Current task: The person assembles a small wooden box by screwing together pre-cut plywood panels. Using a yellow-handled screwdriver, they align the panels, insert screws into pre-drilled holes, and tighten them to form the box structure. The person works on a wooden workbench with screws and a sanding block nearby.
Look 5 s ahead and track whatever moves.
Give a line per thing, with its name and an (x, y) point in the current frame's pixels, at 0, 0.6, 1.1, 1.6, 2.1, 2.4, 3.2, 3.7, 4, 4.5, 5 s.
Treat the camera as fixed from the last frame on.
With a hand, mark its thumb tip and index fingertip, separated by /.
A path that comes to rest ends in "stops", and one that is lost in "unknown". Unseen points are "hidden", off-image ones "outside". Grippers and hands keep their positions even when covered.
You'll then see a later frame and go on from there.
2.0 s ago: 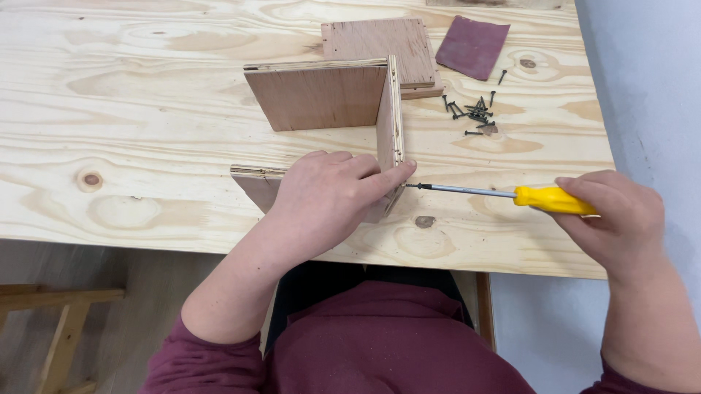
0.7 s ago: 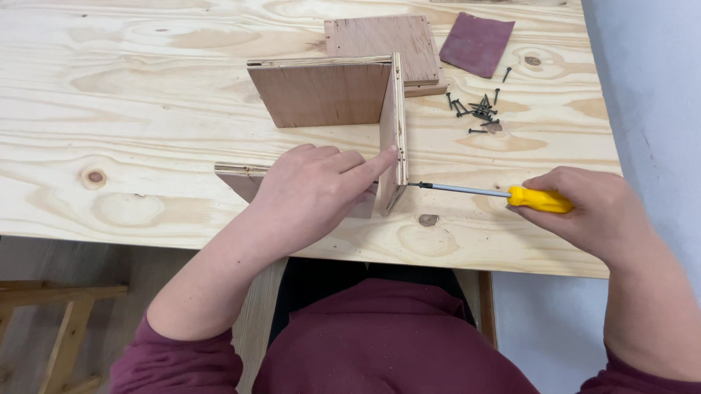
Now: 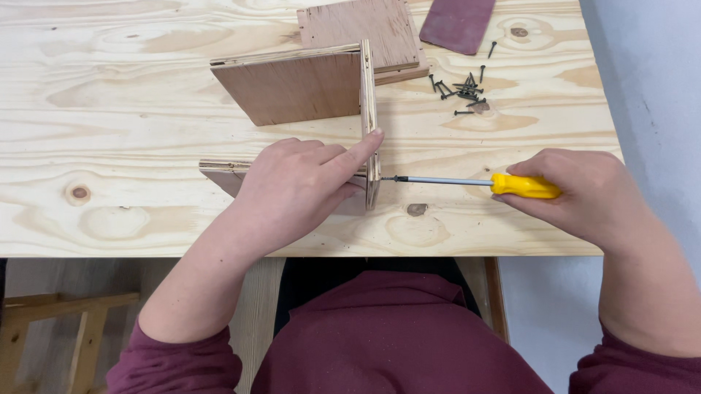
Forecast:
left hand: (355, 186)/(375, 137) (357, 178)/(378, 148) (346, 171)/(376, 153) (349, 178)/(381, 155) (353, 174)/(379, 152) (357, 182)/(380, 155) (350, 180)/(381, 156) (358, 182)/(381, 157) (353, 180)/(380, 156) (361, 180)/(382, 154) (352, 178)/(381, 157)
right hand: (503, 196)/(513, 176) (510, 184)/(525, 173) (500, 176)/(520, 168) (496, 209)/(511, 203) (491, 208)/(514, 172) (491, 195)/(497, 185) (488, 202)/(477, 181) (475, 196)/(473, 169) (480, 201)/(479, 190) (465, 211)/(478, 183) (465, 171)/(464, 174)

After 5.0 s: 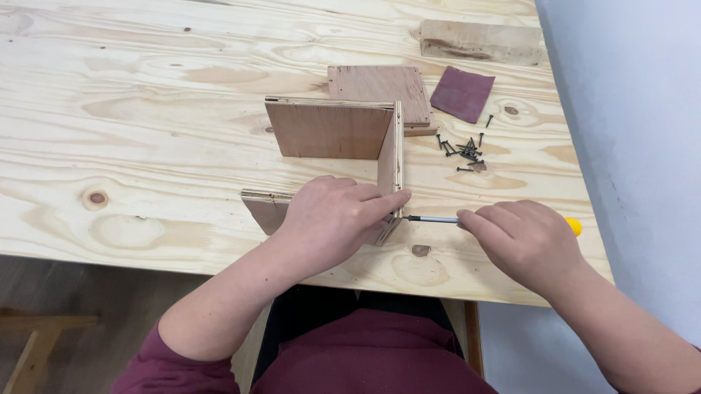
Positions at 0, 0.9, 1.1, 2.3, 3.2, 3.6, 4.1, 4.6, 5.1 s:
yellow-handled screwdriver: (495, 223) (496, 224) (488, 228) (476, 223) (481, 225) (480, 228) (488, 233) (494, 229) (460, 236)
right hand: (470, 217)/(470, 219) (457, 225)/(448, 218) (446, 223)/(445, 225) (426, 231)/(430, 231) (428, 224)/(424, 216) (418, 217)/(420, 216) (428, 221)/(427, 222) (525, 184)/(503, 169) (437, 244)/(451, 225)

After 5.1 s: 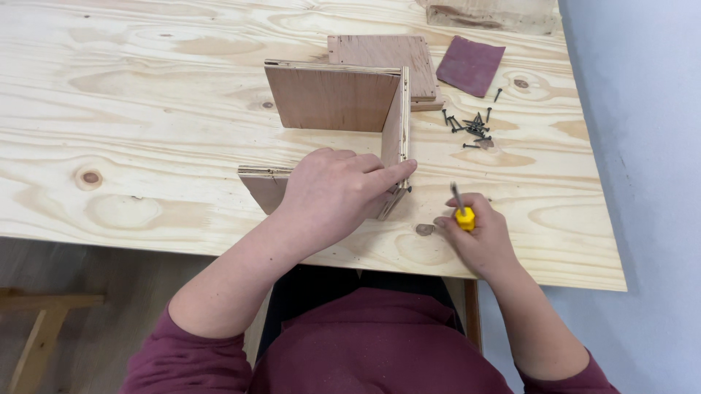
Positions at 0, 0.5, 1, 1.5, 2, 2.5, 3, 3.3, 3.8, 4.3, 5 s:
yellow-handled screwdriver: (464, 214) (485, 221) (484, 216) (493, 202) (495, 194) (497, 199) (499, 208) (485, 208) (492, 200) (490, 204) (501, 203)
left hand: (385, 194)/(411, 167) (382, 181)/(407, 168) (384, 181)/(408, 168) (388, 184)/(409, 168) (387, 183)/(409, 167) (372, 189)/(408, 171) (377, 185)/(407, 167) (372, 188)/(407, 168) (369, 184)/(403, 169) (368, 184)/(406, 167) (377, 183)/(409, 164)
right hand: (441, 223)/(456, 203) (497, 226)/(498, 212) (494, 222)/(495, 208) (514, 199)/(506, 195) (520, 187)/(504, 182) (506, 207)/(517, 191) (506, 205)/(515, 197) (485, 215)/(492, 215) (490, 205)/(504, 188) (489, 229)/(504, 210) (493, 222)/(493, 213)

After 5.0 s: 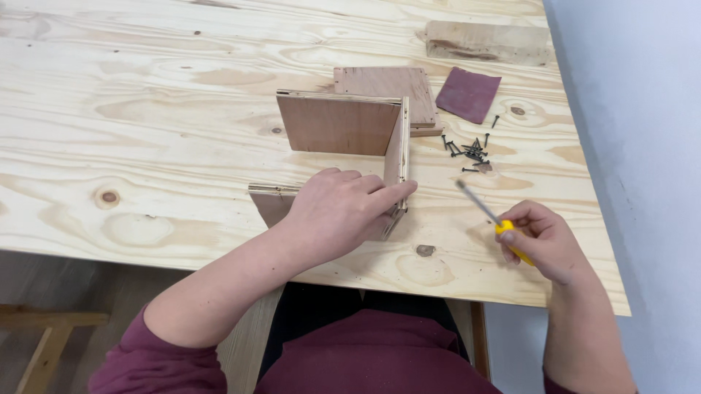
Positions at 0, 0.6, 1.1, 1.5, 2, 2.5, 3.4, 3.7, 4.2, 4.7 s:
yellow-handled screwdriver: (501, 225) (546, 202) (543, 200) (554, 200) (469, 153) (573, 150) (460, 204) (446, 207) (448, 204) (447, 215)
partly assembled plywood box: (343, 162) (358, 147) (366, 150) stops
black screw: (404, 210) (370, 155) (309, 179) (313, 171) stops
black screw: (470, 171) (470, 171) (470, 171) (470, 171) (466, 171) (536, 155) hidden hidden hidden hidden
left hand: (379, 205)/(409, 187) (383, 197)/(377, 159) (342, 195)/(310, 169) (340, 188)/(312, 162) (323, 203)/(285, 138) (314, 199)/(285, 162) (421, 170)/(436, 158) (422, 175)/(436, 166) (423, 176)/(437, 170) (420, 182)/(434, 175)
right hand: (493, 244)/(493, 235) (543, 203)/(551, 204) (539, 200)/(548, 203) (545, 199)/(551, 198) (463, 167)/(469, 159) (524, 151)/(523, 148) (423, 208)/(456, 159) (409, 208)/(421, 172) (412, 204)/(423, 173) (413, 210)/(438, 170)

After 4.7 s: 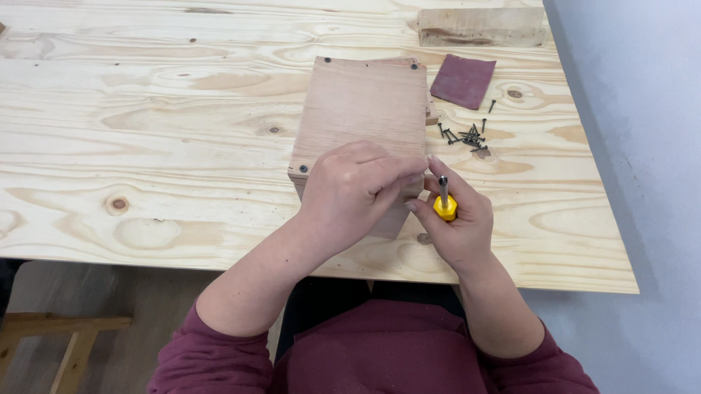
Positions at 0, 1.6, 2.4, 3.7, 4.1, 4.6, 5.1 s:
yellow-handled screwdriver: (445, 204) hidden (490, 110) hidden (448, 97) (428, 108) (438, 105)
left hand: (412, 172)/(425, 164) (407, 168)/(409, 110) (409, 169)/(413, 111) (409, 175)/(405, 104) (416, 183)/(402, 99) stops

